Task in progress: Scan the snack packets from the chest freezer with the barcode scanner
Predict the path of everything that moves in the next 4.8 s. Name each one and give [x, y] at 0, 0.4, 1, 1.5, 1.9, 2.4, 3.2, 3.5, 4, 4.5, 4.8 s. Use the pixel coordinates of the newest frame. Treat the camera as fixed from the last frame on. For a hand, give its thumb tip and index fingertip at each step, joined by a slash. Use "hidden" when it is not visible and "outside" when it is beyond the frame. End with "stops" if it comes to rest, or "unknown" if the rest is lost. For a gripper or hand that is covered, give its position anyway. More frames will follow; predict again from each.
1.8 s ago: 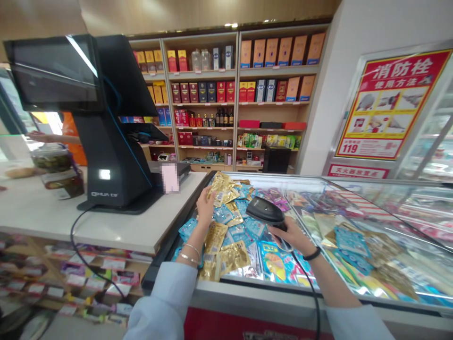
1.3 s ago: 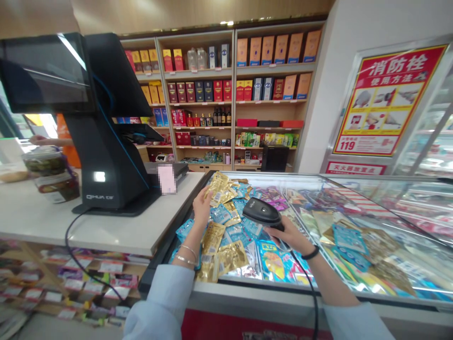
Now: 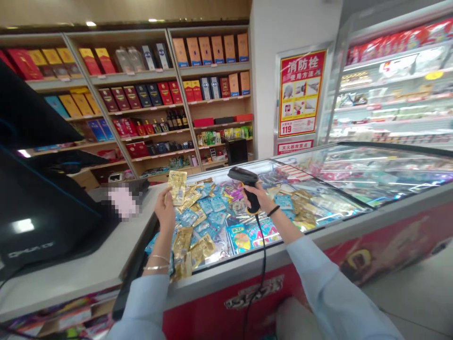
black barcode scanner: [246, 182] [324, 185] [338, 196] [336, 196] [336, 197] [286, 184] [226, 199] [225, 201] [224, 200] [218, 206] [218, 207]
gold snack packet: [178, 186] [262, 183] [303, 203] [303, 203] [303, 203] hidden hidden hidden hidden hidden hidden
blue snack packet: hidden hidden hidden hidden hidden hidden [177, 204] [182, 214] [177, 212] [172, 207] [175, 206]
left hand: [170, 193]/[171, 189] [248, 186]/[251, 184] [286, 200]/[286, 194] [292, 204]/[293, 206] [283, 199]/[285, 198] [219, 188]/[226, 187] [180, 206]/[177, 204] [188, 215]/[185, 213] [188, 212]/[181, 209] [170, 202]/[166, 202] [171, 202]/[168, 202]
right hand: [245, 188]/[242, 189] [322, 184]/[315, 186] [338, 192]/[332, 195] [335, 193]/[330, 195] [334, 193]/[330, 196] [283, 183]/[279, 186] [221, 200]/[222, 201] [221, 202]/[222, 203] [221, 202]/[220, 203] [217, 212]/[220, 214] [216, 213]/[221, 215]

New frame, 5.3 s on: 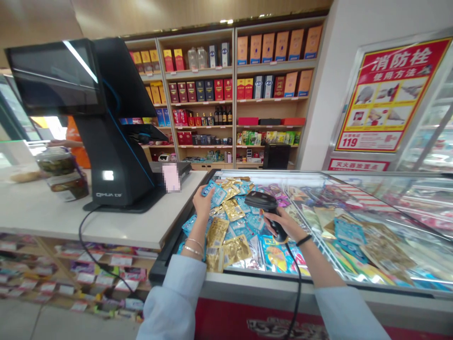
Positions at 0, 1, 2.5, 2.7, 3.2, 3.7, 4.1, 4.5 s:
black barcode scanner: [265, 207] [286, 202] outside outside outside [438, 225] [308, 200] [300, 201]
blue snack packet: [214, 194] [219, 192] [350, 229] [352, 229] [354, 231] [348, 231] stops
left hand: [213, 188]/[209, 187] [228, 194]/[225, 192] [353, 234]/[346, 223] [358, 235]/[350, 223] [360, 232]/[349, 218] [311, 189]/[309, 181] [228, 190]/[227, 189] [218, 198]/[218, 199]
right hand: [264, 214]/[263, 216] [282, 198]/[283, 207] outside/[450, 246] outside/[446, 246] outside [430, 222]/[424, 221] [305, 197]/[302, 201] unknown

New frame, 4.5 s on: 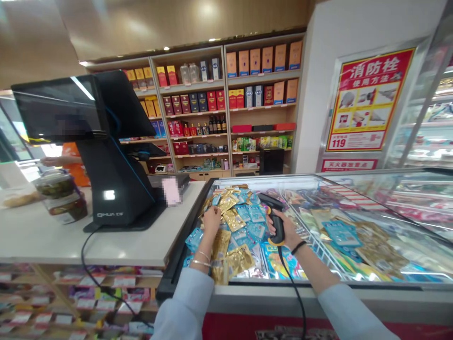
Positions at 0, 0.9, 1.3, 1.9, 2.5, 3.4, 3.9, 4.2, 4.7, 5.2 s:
black barcode scanner: [295, 208] [277, 211] [279, 211] [267, 219] [264, 222] [267, 220] [274, 216] [282, 211] [355, 207] outside
gold snack packet: [233, 219] [234, 219] [231, 213] [224, 202] [224, 201] [223, 201] [225, 200] [225, 199] [283, 208] [361, 225]
left hand: [219, 209]/[219, 210] [233, 214]/[228, 215] [233, 211]/[227, 201] [218, 202]/[215, 200] stops

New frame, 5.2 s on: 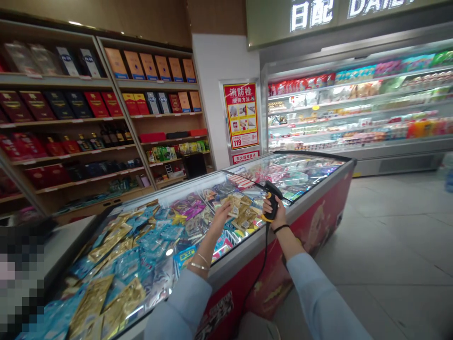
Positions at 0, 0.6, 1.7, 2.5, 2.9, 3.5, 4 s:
black barcode scanner: [273, 197] [272, 199] [215, 202] [168, 228] [169, 226] [160, 233] [160, 234]
gold snack packet: hidden hidden hidden [100, 247] [102, 243] [93, 241] [92, 240]
left hand: [231, 207]/[232, 202] [230, 215]/[229, 208] [107, 236]/[109, 229] [97, 253]/[89, 257] [101, 255]/[90, 251] [94, 241]/[88, 239] [83, 243]/[80, 242]
right hand: [272, 196]/[269, 196] [271, 197]/[269, 197] [215, 204]/[213, 205] [165, 229]/[166, 233] [166, 227]/[167, 232] [156, 237]/[160, 241] [157, 237]/[161, 242]

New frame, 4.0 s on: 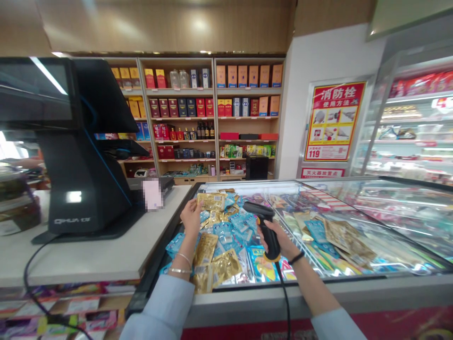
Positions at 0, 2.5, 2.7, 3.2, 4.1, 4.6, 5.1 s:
black barcode scanner: [264, 220] [399, 234] [398, 235] [397, 238] [303, 204] [242, 216] [241, 218]
gold snack packet: [211, 201] [311, 215] [311, 214] [345, 237] stops
left hand: [202, 201]/[198, 199] [309, 218]/[305, 214] [305, 214]/[302, 213] [306, 214]/[307, 215] [198, 209]/[198, 205] [192, 213]/[192, 210] [198, 219]/[194, 211]
right hand: [264, 221]/[260, 227] [391, 231]/[386, 233] [392, 232]/[387, 233] [391, 230]/[389, 234] [298, 206]/[297, 209] [238, 217]/[238, 221] [236, 220]/[237, 222]

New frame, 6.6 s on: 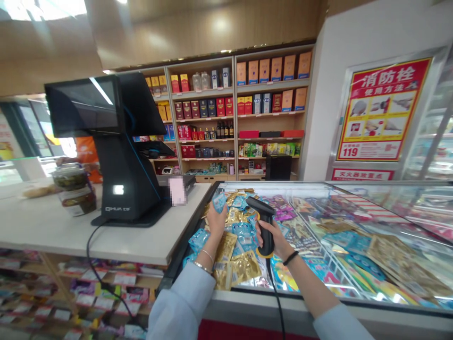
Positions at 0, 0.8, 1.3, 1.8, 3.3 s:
black barcode scanner: [263, 218] [259, 222] [259, 221] [264, 220] [377, 231]
blue snack packet: [219, 201] [222, 204] [222, 204] [223, 203] [247, 203]
left hand: [225, 205]/[220, 203] [227, 209]/[226, 209] [227, 209]/[226, 208] [228, 209]/[225, 208] [255, 210]/[234, 192]
right hand: [259, 222]/[257, 222] [254, 228]/[253, 229] [255, 226]/[255, 230] [259, 224]/[256, 222] [374, 233]/[362, 230]

